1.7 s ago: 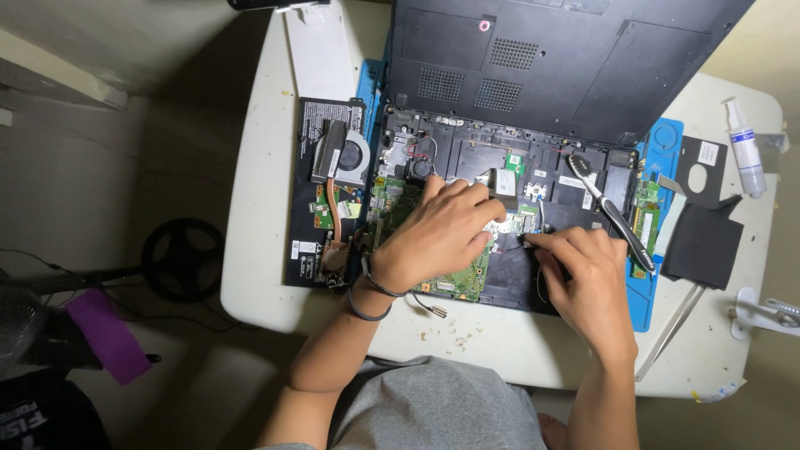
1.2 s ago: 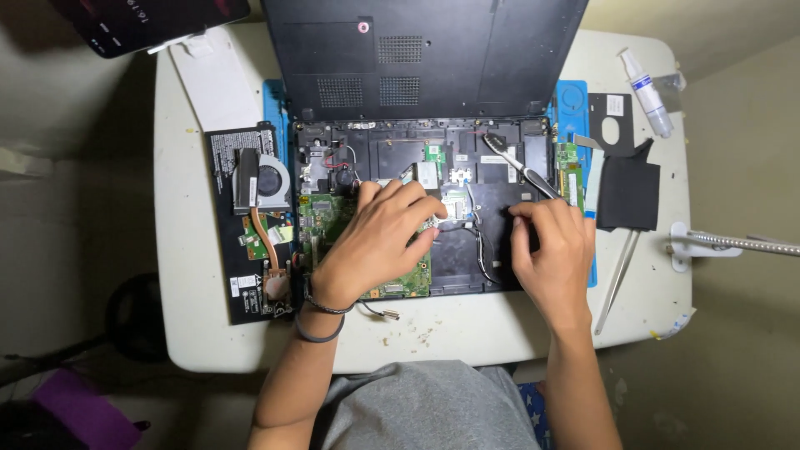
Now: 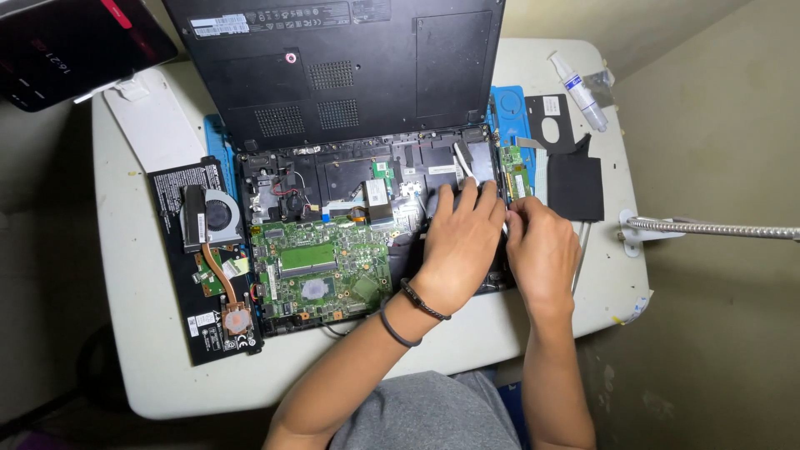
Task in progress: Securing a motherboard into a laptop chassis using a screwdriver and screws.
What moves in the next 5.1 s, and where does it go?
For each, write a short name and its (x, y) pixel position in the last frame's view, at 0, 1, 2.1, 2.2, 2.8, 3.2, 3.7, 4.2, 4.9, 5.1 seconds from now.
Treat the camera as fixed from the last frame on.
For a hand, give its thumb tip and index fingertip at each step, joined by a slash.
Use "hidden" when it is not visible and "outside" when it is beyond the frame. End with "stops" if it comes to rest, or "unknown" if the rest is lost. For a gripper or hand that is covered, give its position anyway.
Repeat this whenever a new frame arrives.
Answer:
black precision screwdriver with blue cap: hidden (516, 197) (516, 200) (517, 198) (479, 181) (411, 188) (399, 193) (398, 199) (404, 198) (410, 194)
left hand: (483, 227)/(496, 202) (469, 239)/(489, 198) (501, 229)/(504, 195) (501, 228)/(505, 196) (473, 235)/(471, 191) (369, 217)/(366, 208) (371, 245)/(367, 220) (370, 240)/(370, 221) (369, 244)/(361, 230) (367, 245)/(362, 230)
right hand: (516, 214)/(514, 216) (525, 236)/(530, 233) (530, 229)/(521, 229) (537, 229)/(527, 227) (507, 227)/(498, 218) (454, 212)/(438, 212) (443, 216)/(430, 216) (444, 222)/(432, 222) (444, 220)/(432, 216) (448, 219)/(438, 213)

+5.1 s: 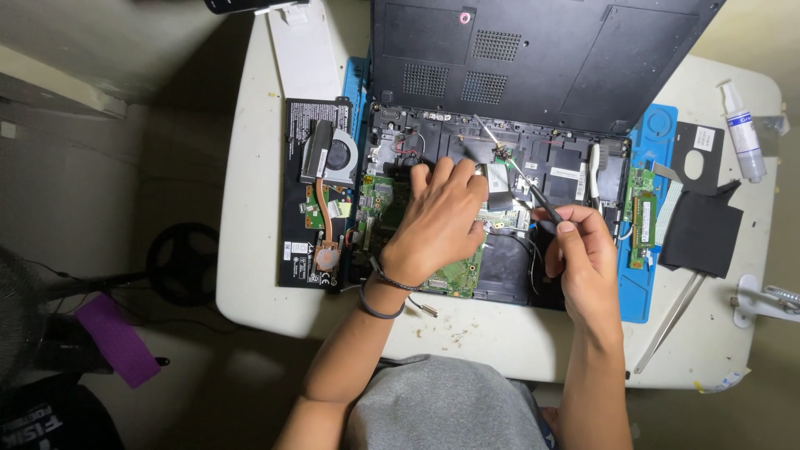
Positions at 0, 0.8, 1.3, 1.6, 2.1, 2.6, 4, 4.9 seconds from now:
left hand: (472, 225)/(472, 208) (474, 220)/(482, 204) (366, 173)/(367, 169) (362, 172)/(364, 173) (386, 211)/(390, 200) (412, 211)/(391, 186) (478, 227)/(477, 205) (479, 219)/(477, 206)

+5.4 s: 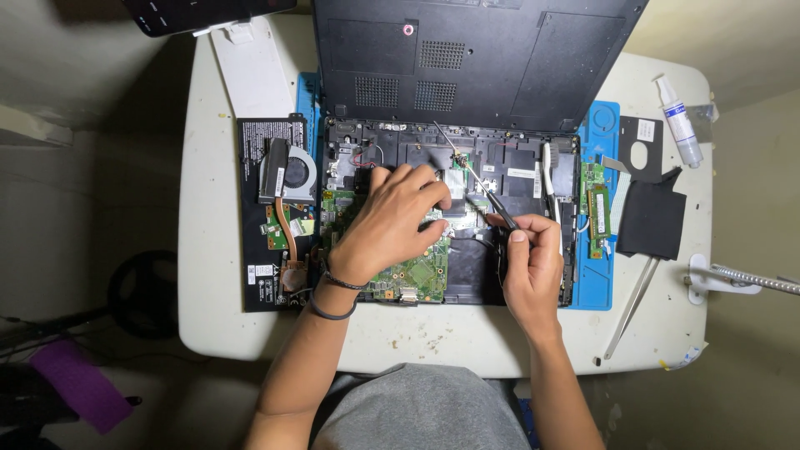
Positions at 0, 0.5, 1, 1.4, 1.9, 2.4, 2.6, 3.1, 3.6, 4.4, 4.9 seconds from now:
black precision screwdriver with blue cap: (488, 193) (484, 186) (477, 197) (482, 198) (503, 170) (505, 180) (508, 181) (512, 188) (507, 188) (548, 188) (546, 189)
left hand: (442, 224)/(439, 214) (434, 176)/(428, 162) (433, 182)/(435, 167) (437, 188)/(433, 164) (440, 189)/(434, 171) (442, 193)/(443, 178) (443, 192)/(448, 180) (449, 201)/(456, 197) (446, 194)/(447, 195) (433, 171)/(431, 173) (442, 179)/(444, 183)
right hand: (522, 234)/(515, 226) (525, 207)/(528, 197) (515, 218)/(523, 215) (524, 218)/(532, 212) (559, 168)/(559, 155) (561, 180)/(562, 171) (562, 179)/(562, 170) (566, 176)/(560, 169) (564, 177)/(557, 171) (636, 200)/(621, 189) (628, 199)/(615, 188)

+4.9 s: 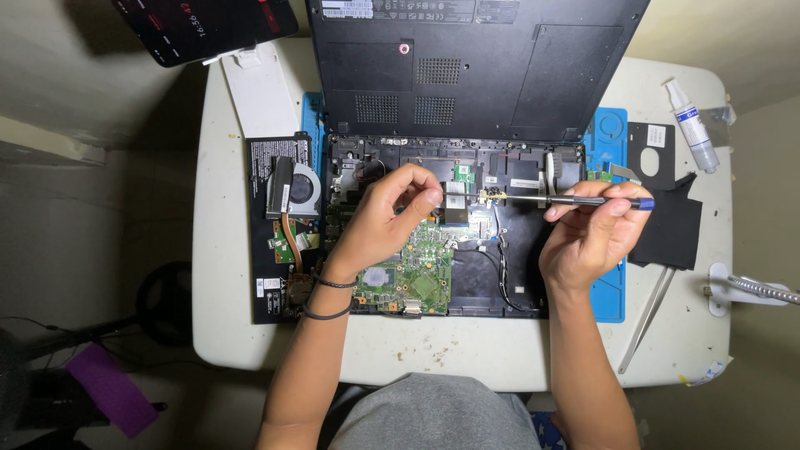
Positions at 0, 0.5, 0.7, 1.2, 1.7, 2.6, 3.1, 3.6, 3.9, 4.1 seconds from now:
black precision screwdriver with blue cap: (548, 199) (546, 200) (545, 200) (548, 204) (562, 210) (548, 239) (520, 240) (511, 227) stops
left hand: (438, 192)/(440, 196) (440, 201)/(439, 194) (438, 203)/(438, 196) (437, 204)/(438, 199) (444, 217)/(442, 205) (448, 221)/(451, 218) stops
right hand: (631, 208)/(618, 197) (629, 206)/(616, 196) (627, 207)/(615, 197) (628, 207)/(616, 199) (639, 212)/(630, 205) (597, 255)/(585, 237) (526, 249)/(537, 230) (518, 232)/(546, 208) (501, 221)/(549, 197) (515, 224)/(551, 203)

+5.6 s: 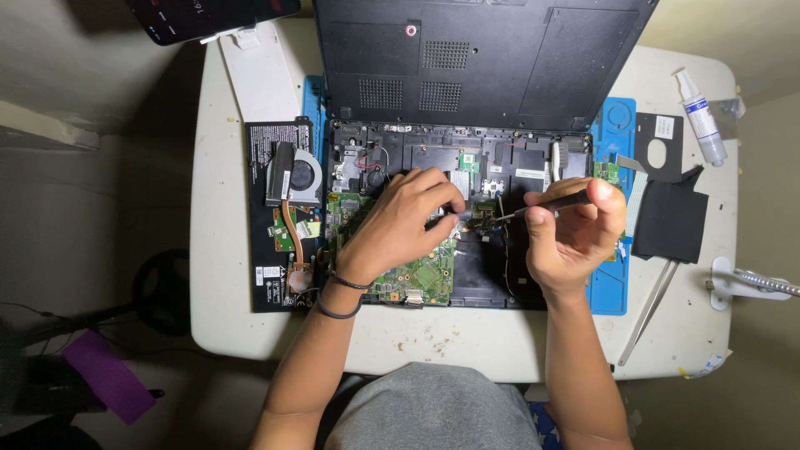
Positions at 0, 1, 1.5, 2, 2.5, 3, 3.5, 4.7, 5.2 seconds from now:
black precision screwdriver with blue cap: (531, 210) (532, 211) (547, 210) (539, 199) (492, 188) (494, 179) stops
left hand: (455, 216)/(459, 213) (455, 216)/(459, 215) (455, 215)/(460, 212) (461, 208)/(462, 205) (433, 181)/(442, 178) (431, 180)/(438, 151) (451, 204)/(454, 203) (394, 185)/(402, 183) (381, 182)/(389, 181)
right hand: (535, 206)/(598, 181) (532, 208)/(599, 182) (550, 204)/(623, 182) (568, 193)/(627, 191) (513, 190)/(514, 176) (516, 187)/(513, 181) (504, 194)/(508, 184) (514, 195)/(508, 182) (517, 193)/(509, 178)

